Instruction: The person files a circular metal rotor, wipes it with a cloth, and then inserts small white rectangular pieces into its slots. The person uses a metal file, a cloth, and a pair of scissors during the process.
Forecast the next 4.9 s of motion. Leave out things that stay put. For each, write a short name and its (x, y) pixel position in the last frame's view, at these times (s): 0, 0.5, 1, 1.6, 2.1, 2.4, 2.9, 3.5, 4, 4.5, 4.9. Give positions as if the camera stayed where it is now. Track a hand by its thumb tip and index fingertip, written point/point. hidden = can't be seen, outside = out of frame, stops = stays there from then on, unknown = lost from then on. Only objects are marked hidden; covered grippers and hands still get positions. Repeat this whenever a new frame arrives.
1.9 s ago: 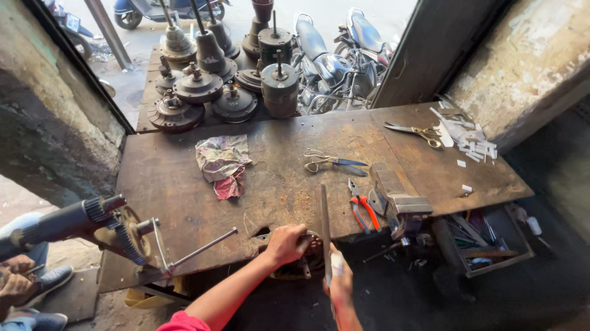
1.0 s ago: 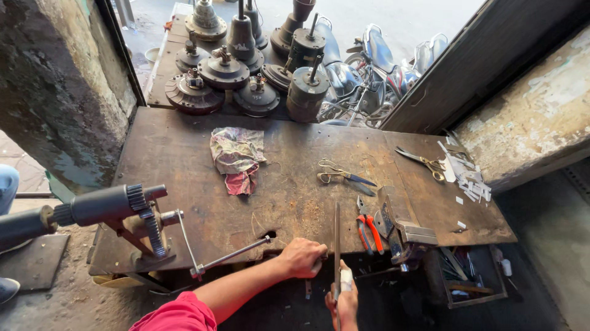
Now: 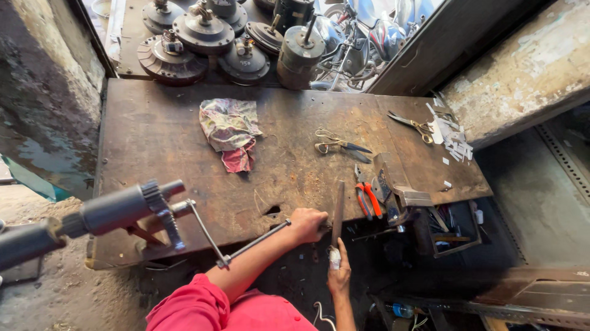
long metal file: (337, 221) (338, 253) (330, 210) (335, 205) (321, 234) (330, 211) (338, 203) (326, 223) (334, 251) (329, 210) (320, 221)
right hand: (335, 253)/(340, 239) (346, 282)/(342, 265) (337, 233)/(334, 219) (336, 230)/(334, 218) (325, 261)/(323, 249) (338, 235)/(334, 223) (336, 235)/(335, 224) (326, 248)/(328, 237) (338, 278)/(333, 263) (335, 239)/(333, 225) (319, 255)/(318, 242)

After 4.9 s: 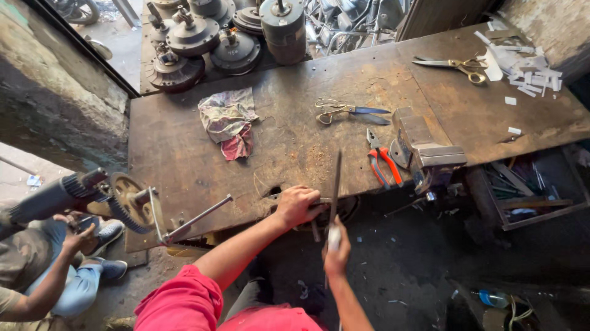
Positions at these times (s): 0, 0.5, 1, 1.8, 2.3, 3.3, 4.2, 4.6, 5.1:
slotted round metal rotor with shaft: (318, 204) (318, 211) (320, 206) (319, 214) (321, 207) (318, 210) (315, 208) (301, 188) (218, 160)
long metal file: (334, 199) (347, 238) (338, 192) (345, 213) (335, 172) (330, 243) (367, 170) (374, 166) (379, 178)
left hand: (326, 209)/(312, 204) (322, 215)/(315, 208) (325, 210)/(315, 204) (321, 215)/(318, 207) (326, 206)/(316, 204) (325, 210)/(318, 204) (324, 208)/(313, 205) (303, 181)/(296, 180) (198, 151)/(187, 156)
right hand: (334, 234)/(335, 221) (358, 266)/(350, 258) (347, 219)/(344, 206) (351, 248)/(349, 233) (339, 207)/(341, 195) (341, 280)/(342, 263) (371, 200)/(379, 186) (385, 212)/(396, 192) (402, 203)/(411, 186)

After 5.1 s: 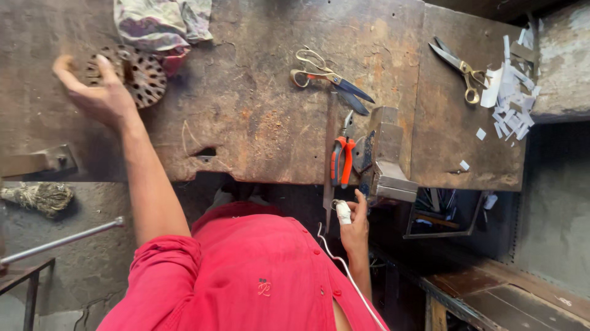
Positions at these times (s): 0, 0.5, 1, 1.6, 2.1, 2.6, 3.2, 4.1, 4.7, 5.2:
slotted round metal rotor with shaft: (132, 77) (117, 77) stops
pink and white patterned cloth: (164, 28) (164, 28) (241, 80) (273, 141) (305, 222) (298, 144) (277, 267) (287, 192) (92, 197) (274, 57)
left hand: (96, 54)/(75, 57) (137, 26)/(129, 22) (229, 62)/(224, 67) (287, 140)/(288, 116) (291, 224)/(303, 215) (314, 142)/(311, 126) (276, 272)/(281, 269) (189, 269)/(222, 249) (36, 240)/(59, 218) (235, 213)/(237, 211)
right hand: (339, 206)/(354, 190) (345, 227)/(353, 207) (343, 237)/(351, 217) outside/(270, 323) outside outside outside (294, 196)/(285, 188) (90, 229)/(64, 222) (253, 114)/(246, 87)

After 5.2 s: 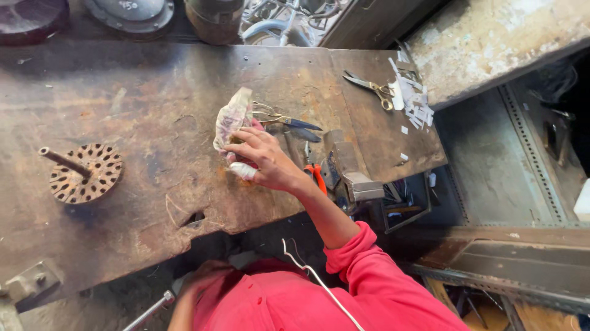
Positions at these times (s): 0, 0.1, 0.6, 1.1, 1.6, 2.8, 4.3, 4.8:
slotted round metal rotor with shaft: (86, 173) (86, 173) (86, 173) (105, 170) (213, 210) (277, 196) stops
left hand: (232, 273)/(233, 270) (248, 267)/(247, 266) (238, 280)/(236, 281) (174, 280)/(160, 278) (178, 285)/(172, 274) (404, 210)/(405, 200) outside unknown
right hand: (239, 168)/(228, 148) (234, 171)/(223, 150) (155, 180)/(139, 155) (89, 143)/(80, 155) (262, 157)/(241, 178) (368, 49)/(375, 50) (266, 324)/(264, 268) outside

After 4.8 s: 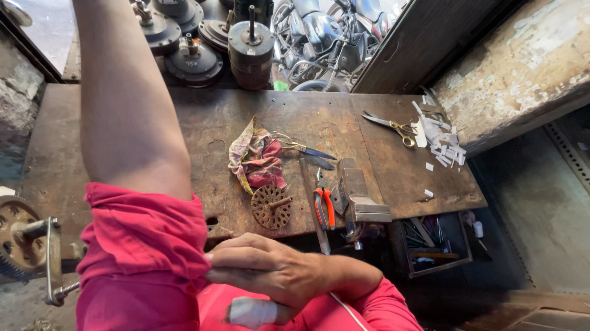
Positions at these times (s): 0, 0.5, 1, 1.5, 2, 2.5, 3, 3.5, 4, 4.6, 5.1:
slotted round metal rotor with shaft: (271, 207) (271, 207) (265, 196) (264, 198) (266, 191) (270, 199) stops
pink and white patterned cloth: (257, 158) (257, 158) (257, 155) (270, 164) (286, 182) (297, 208) (303, 225) (287, 212) (288, 198) (286, 212) (269, 214)
right hand: (230, 313)/(204, 275) (294, 191)/(289, 181) (289, 178)/(273, 189) (279, 172)/(276, 156) (286, 182)/(288, 171) (297, 212)/(293, 197) (307, 235)/(303, 218) (281, 235)/(284, 212) (289, 222)/(289, 204) (281, 236)/(278, 211) (280, 245)/(267, 223)

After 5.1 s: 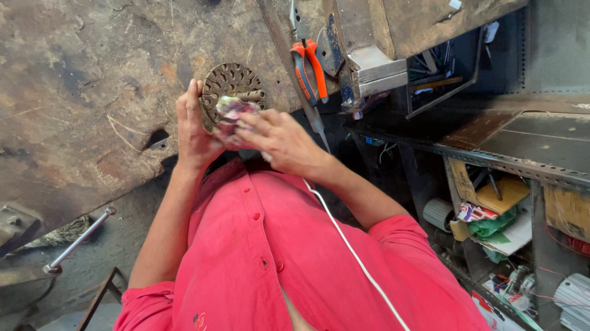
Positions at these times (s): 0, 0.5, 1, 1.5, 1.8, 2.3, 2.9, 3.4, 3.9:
slotted round metal rotor with shaft: (231, 94) (242, 92) (209, 90) (148, 113) (134, 149) (153, 136) (206, 142) (186, 107) (194, 110)
pink and white patterned cloth: (236, 120) (320, 104) (250, 109) (249, 64) (197, 218) (220, 96) (246, 68) (262, 55) (167, 71)
brass-handled scissors with dark blue blades: (273, 6) (273, 6) (273, 6) (273, 6) (273, 6) (273, 6) (273, 6) (273, 6) outside
left hand: (238, 122)/(191, 80) (257, 85)/(222, 57) (178, 65)/(190, 60) (124, 108)/(153, 84) (110, 157)/(138, 118) (128, 141)/(158, 110) (200, 122)/(214, 132) (153, 76)/(168, 101) (187, 114)/(174, 100)
right hand: (263, 152)/(237, 132) (318, 132)/(312, 104) (273, 135)/(247, 113) (243, 95)/(241, 50) (202, 196)/(186, 197) (249, 93)/(237, 57) (274, 128)/(274, 98) (261, 98)/(274, 49) outside

